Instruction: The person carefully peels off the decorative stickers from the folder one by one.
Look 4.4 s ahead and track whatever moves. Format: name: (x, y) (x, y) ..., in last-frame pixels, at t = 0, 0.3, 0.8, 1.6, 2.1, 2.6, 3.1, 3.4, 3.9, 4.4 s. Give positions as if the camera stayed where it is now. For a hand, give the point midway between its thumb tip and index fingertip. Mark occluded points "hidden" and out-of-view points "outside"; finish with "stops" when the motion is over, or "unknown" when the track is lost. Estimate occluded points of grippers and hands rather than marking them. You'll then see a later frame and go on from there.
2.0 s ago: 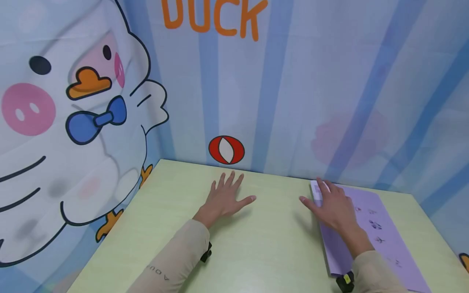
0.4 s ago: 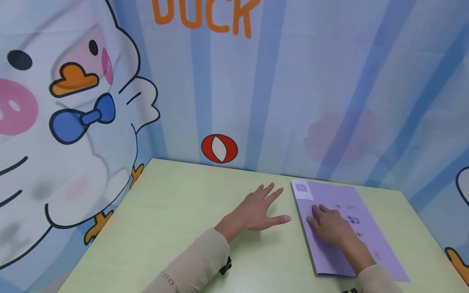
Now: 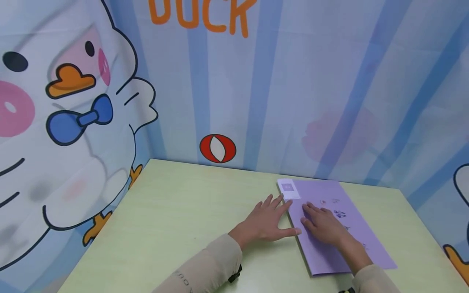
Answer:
purple folder: (330, 221) (324, 224) (315, 221) (298, 220) (282, 220) (265, 217) stops
left hand: (290, 209) (293, 213) (285, 213) (277, 205) (276, 207) unknown
right hand: (296, 207) (293, 208) (297, 204) (295, 211) (285, 212) (272, 211) (272, 208) (277, 200) (278, 195) (277, 195)

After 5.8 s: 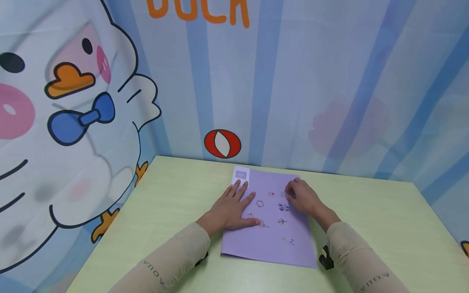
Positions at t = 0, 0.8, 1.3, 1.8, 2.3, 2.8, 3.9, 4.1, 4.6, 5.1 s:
pale gray-green sticker: (284, 195) (283, 194) (282, 194) (283, 194) (289, 193) (303, 188) (325, 185) stops
right hand: (283, 190) (282, 190) (280, 191) (281, 191) (286, 189) (300, 183) (319, 182) stops

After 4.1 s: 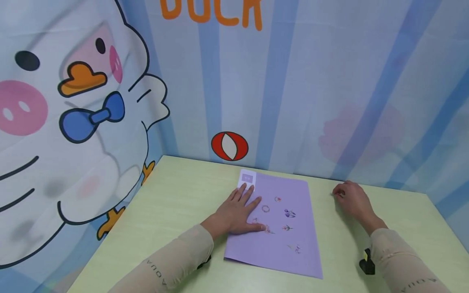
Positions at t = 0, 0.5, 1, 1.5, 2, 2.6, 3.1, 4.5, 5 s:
right hand: (326, 191) (326, 192) (329, 189) (312, 185) (281, 191) (274, 193) stops

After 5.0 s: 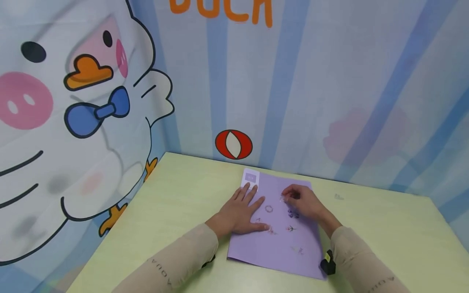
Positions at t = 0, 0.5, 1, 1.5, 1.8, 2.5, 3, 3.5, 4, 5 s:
small red flower sticker: (282, 198) (283, 198) (284, 198) (303, 194) (324, 189) (357, 198) stops
right hand: (280, 192) (281, 193) (283, 192) (300, 188) (318, 185) (349, 193) (349, 197) (350, 197) (340, 191) (298, 200)

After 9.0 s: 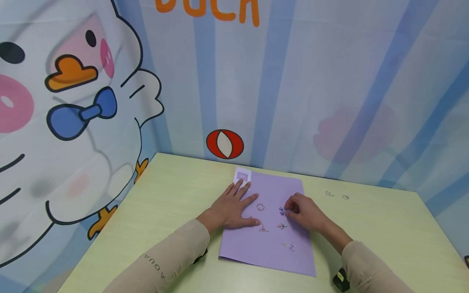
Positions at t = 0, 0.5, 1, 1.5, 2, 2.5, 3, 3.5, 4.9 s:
dark purple flower sticker: (283, 212) (283, 212) (283, 211) (283, 211) (285, 210) (299, 199) (315, 197) (330, 192) (360, 198)
right hand: (282, 206) (283, 205) (284, 206) (284, 206) (286, 202) (298, 193) (312, 190) (326, 186) (356, 194)

